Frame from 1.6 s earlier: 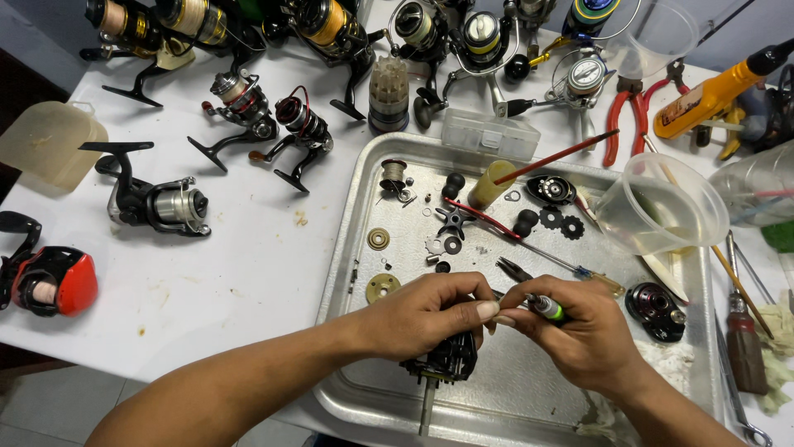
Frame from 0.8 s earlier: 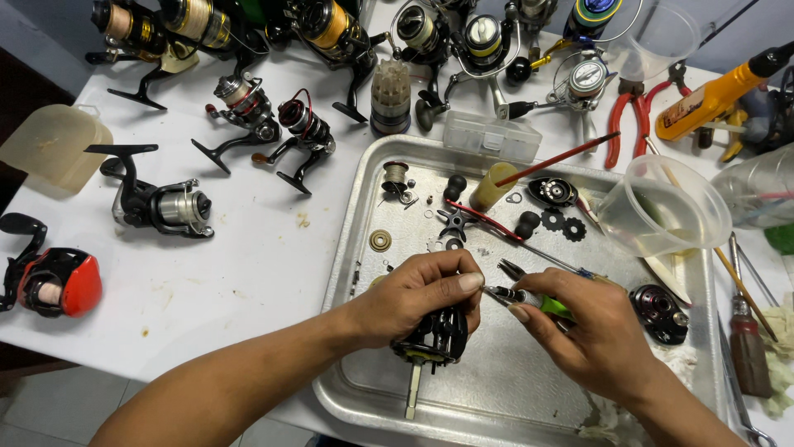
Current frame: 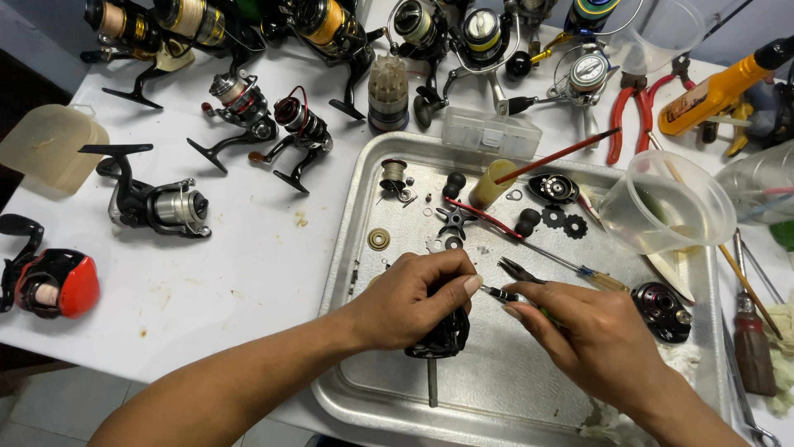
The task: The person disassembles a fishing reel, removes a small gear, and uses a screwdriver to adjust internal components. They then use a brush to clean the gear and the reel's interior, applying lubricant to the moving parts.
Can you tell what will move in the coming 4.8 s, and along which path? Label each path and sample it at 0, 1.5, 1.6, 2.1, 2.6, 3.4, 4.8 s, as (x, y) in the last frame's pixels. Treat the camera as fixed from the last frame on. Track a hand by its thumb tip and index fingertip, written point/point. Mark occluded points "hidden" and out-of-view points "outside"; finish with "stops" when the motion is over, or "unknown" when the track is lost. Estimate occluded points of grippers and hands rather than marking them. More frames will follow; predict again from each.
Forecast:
black baitcasting reel frame with metal shaft: (438, 332) (425, 298) (420, 281) (433, 278) (445, 269) (450, 283) (456, 284)
green-handled precision screwdriver: (537, 304) (548, 299) (550, 302) (528, 310) (545, 300) (552, 313) (537, 317)
left hand: (479, 283)/(470, 298) (440, 223)/(451, 257) (421, 201)/(447, 245) (438, 221)/(461, 246) (455, 265)/(473, 235) (472, 322)/(480, 263) (468, 335)/(484, 260)
right hand: (512, 313)/(510, 294) (523, 300)/(514, 287) (520, 309)/(516, 285) (505, 317)/(496, 291) (519, 306)/(514, 282) (530, 320)/(521, 302) (520, 323)/(515, 309)

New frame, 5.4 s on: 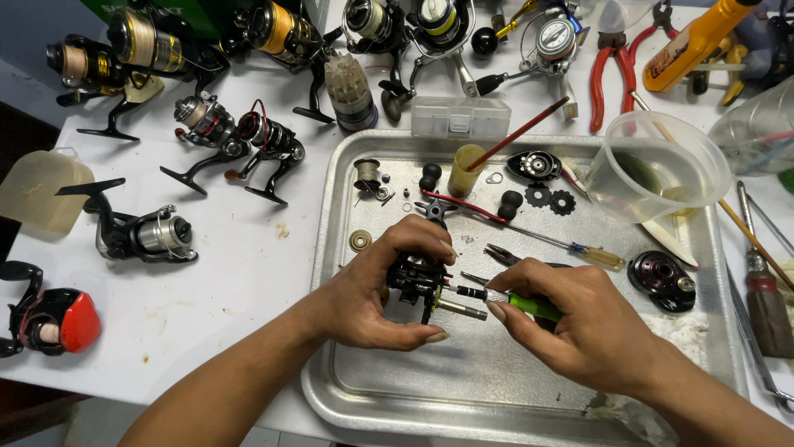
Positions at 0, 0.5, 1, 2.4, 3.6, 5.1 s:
right hand: (493, 310)/(492, 295) (494, 315)/(494, 291) (498, 304)/(487, 289) (489, 320)/(503, 295) (492, 310)/(501, 308) (493, 309)/(500, 300)

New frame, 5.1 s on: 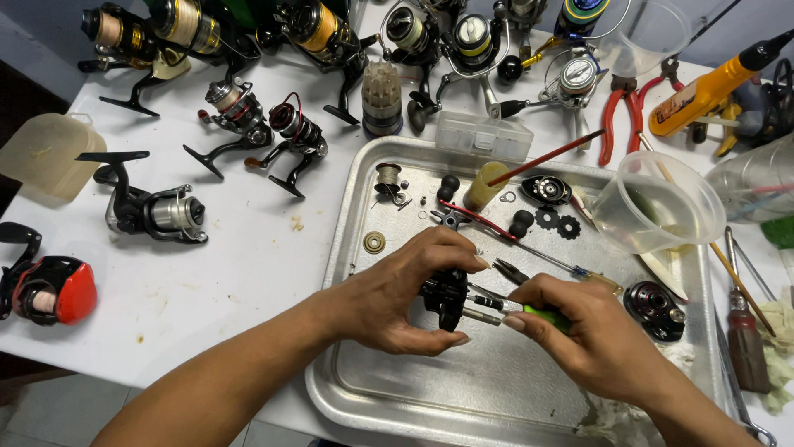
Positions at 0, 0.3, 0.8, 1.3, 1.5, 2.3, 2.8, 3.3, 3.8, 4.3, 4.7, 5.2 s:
black baitcasting reel frame with metal shaft: (445, 293) (446, 295) (449, 302) (450, 301) (451, 303) (453, 307) (454, 309) (455, 308) stops
green-handled precision screwdriver: (525, 310) (527, 317) (528, 319) (529, 320) (524, 320) (532, 328) (517, 328) (517, 325) (530, 317) stops
left hand: (464, 339)/(477, 266) (464, 343)/(480, 266) (464, 349)/(484, 270) stops
right hand: (507, 320)/(512, 312) (501, 340)/(518, 312) (503, 330)/(527, 331) (505, 331)/(515, 330) (510, 326)/(510, 335) (509, 342)/(520, 339) (515, 327)/(517, 342) (512, 326)/(526, 347) (516, 328)/(514, 313) (519, 327)/(523, 325) (515, 329)/(517, 335) (516, 330)/(513, 320)

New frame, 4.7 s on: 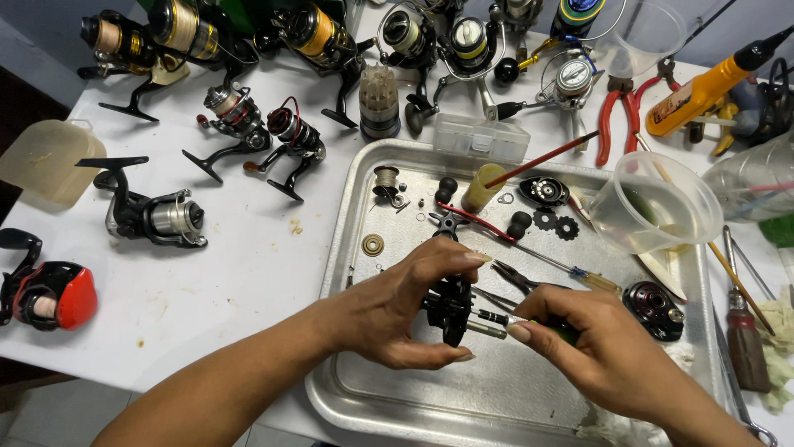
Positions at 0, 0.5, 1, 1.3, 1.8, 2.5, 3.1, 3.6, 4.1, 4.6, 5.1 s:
black baitcasting reel frame with metal shaft: (449, 307) (447, 303) (448, 307) (449, 309) (427, 260) (432, 268) (432, 267) (432, 268) (432, 270) (435, 269) (407, 248)
green-handled precision screwdriver: (525, 323) (528, 319) (526, 324) (528, 325) (567, 293) (516, 324) (515, 323) (516, 321) (507, 314) (519, 323) (523, 311)
left hand: (467, 355)/(476, 264) (466, 352)/(476, 259) (467, 353)/(476, 263) (467, 356)/(478, 269) (443, 301)/(450, 197) (439, 286)/(463, 243) (439, 283)/(463, 243) (440, 286)/(462, 245) (448, 289)/(463, 248) (455, 295)/(466, 248) (409, 248)/(430, 203)
right hand: (512, 329)/(515, 335) (512, 330)/(510, 320) (510, 335)/(509, 324) (510, 332)/(507, 334) (547, 308)/(546, 279) (504, 338)/(519, 314) (505, 334)/(517, 310) (508, 332)/(520, 308) (512, 330)/(511, 307) (509, 341)/(516, 316) (513, 326)/(509, 301)

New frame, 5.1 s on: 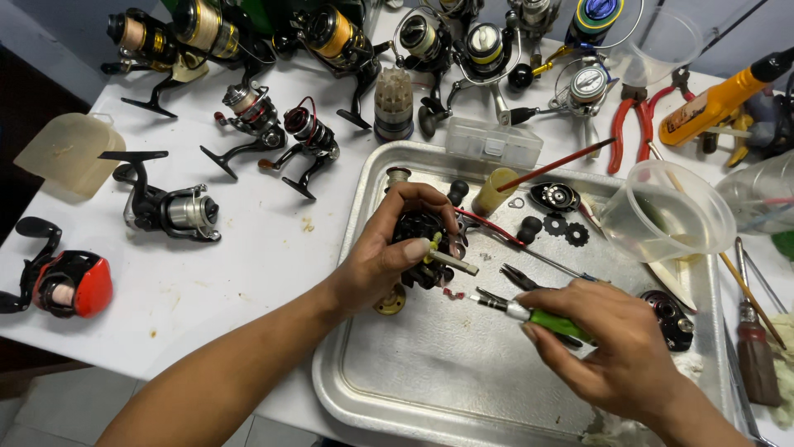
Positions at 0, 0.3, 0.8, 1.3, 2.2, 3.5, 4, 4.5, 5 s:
black baitcasting reel frame with metal shaft: (422, 248) (441, 270) (455, 296) (458, 300) (430, 248) (432, 276) (432, 295) stops
green-handled precision screwdriver: (533, 315) (493, 329) (495, 337) stops
thin red paintbrush: (548, 168) (548, 168) (548, 168) (548, 168) (548, 168) (666, 208) (613, 292) stops
left hand: (424, 248)/(446, 205) (468, 320)/(466, 234) (477, 347)/(475, 262) (478, 354)/(480, 266) (437, 241)/(439, 213) (428, 254)/(472, 224) (434, 279)/(484, 236) stops
right hand: (523, 330)/(520, 305) (499, 339)/(484, 322) (528, 320)/(506, 302) (508, 332)/(511, 326) (537, 220)/(566, 171) (716, 175)/(698, 193) (625, 291)/(599, 280) (615, 286)/(586, 281) (616, 284)/(585, 285)

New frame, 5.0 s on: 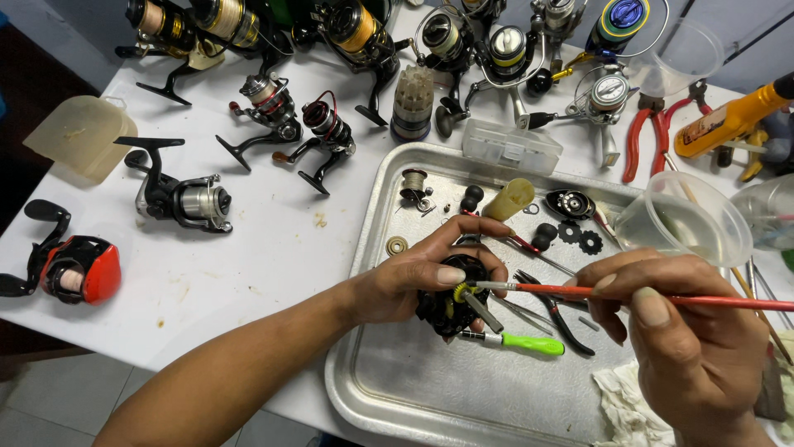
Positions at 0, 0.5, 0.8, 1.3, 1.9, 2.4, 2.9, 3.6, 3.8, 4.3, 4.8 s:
black baitcasting reel frame with metal shaft: (453, 296) (454, 291) (454, 289) (459, 265) (446, 243) (447, 249) (466, 264) (473, 271) stops
thin red paintbrush: (640, 296) (642, 290) (646, 279) (688, 210) (561, 151) (666, 117) (667, 267) (644, 266) (647, 266) (645, 268) (650, 276)
left hand: (453, 280)/(504, 237) (452, 275)/(503, 233) (450, 272)/(501, 230) (455, 262)/(476, 225) (443, 227)/(461, 197) (440, 221)/(467, 197) (457, 302)/(487, 233) (467, 311)/(492, 247) stops
right hand: (643, 292)/(608, 292) (630, 290)/(596, 281) (642, 279)/(608, 277) (701, 199)/(676, 202) (549, 154)/(539, 168) (652, 114)/(636, 130) (675, 261)/(642, 255) (625, 263)/(603, 265) (642, 255)/(611, 264) (625, 263)/(601, 268) (643, 267)/(617, 269)

